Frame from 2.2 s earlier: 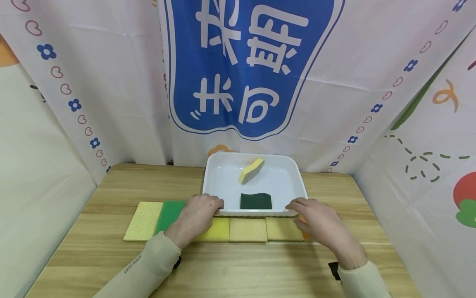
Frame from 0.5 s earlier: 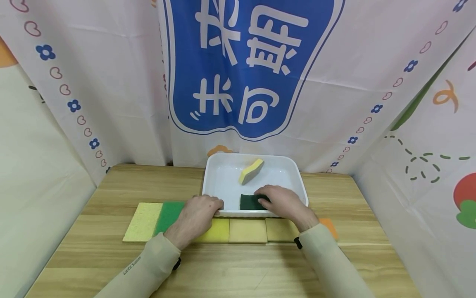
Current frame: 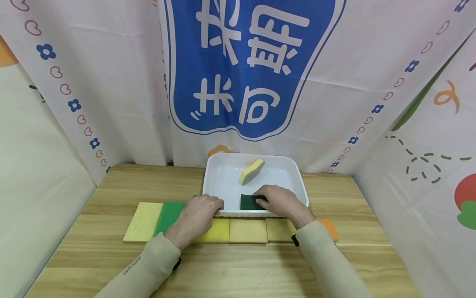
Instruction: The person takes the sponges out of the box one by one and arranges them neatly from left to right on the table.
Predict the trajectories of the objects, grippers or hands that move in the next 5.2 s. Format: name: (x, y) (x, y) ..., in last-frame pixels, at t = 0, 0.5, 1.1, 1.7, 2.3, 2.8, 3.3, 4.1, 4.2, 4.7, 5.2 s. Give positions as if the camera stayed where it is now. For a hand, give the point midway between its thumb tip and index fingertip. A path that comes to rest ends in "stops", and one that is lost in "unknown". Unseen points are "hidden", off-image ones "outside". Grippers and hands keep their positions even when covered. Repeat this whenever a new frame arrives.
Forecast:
dark green and yellow sponge: (254, 202) (254, 201) (254, 197) (254, 194) (256, 195) (255, 200) (252, 213) (249, 235) (248, 237) (245, 252) (244, 252)
right hand: (249, 199) (248, 202) (248, 200) (249, 195) (254, 195) (255, 201) (253, 211) (251, 231) (250, 234) (246, 247) (242, 251)

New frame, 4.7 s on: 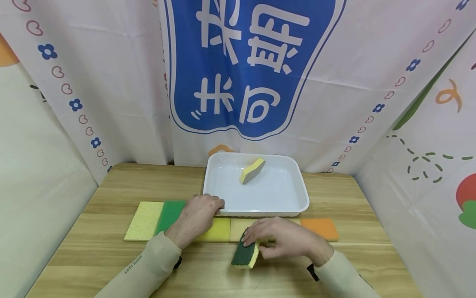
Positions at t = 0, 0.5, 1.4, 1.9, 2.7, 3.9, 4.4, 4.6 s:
right hand: (246, 246) (243, 251) (238, 258) (237, 264) (239, 239) (243, 192) (244, 182) (244, 178)

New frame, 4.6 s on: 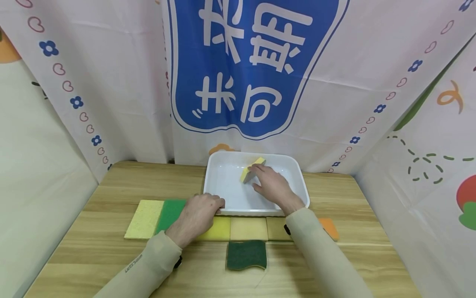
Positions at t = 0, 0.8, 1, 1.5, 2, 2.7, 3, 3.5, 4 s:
gray and yellow sponge: (252, 171) (251, 175) (251, 178) (252, 186) (253, 191) (255, 192) (258, 192) (263, 198) (267, 210)
right hand: (244, 177) (242, 178) (242, 180) (243, 183) (242, 187) (246, 188) (251, 187) (257, 192) (262, 204)

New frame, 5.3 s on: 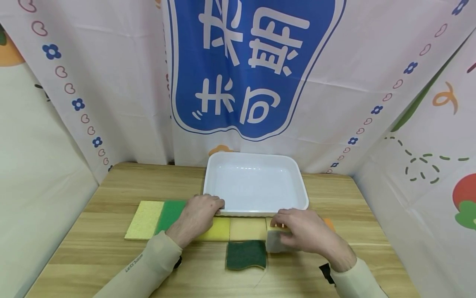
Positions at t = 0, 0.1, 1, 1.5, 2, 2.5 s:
gray and yellow sponge: (280, 241) (281, 243) (284, 252) (284, 250) (286, 252) (282, 254)
right hand: (270, 232) (271, 233) (271, 243) (270, 241) (271, 240) (271, 256)

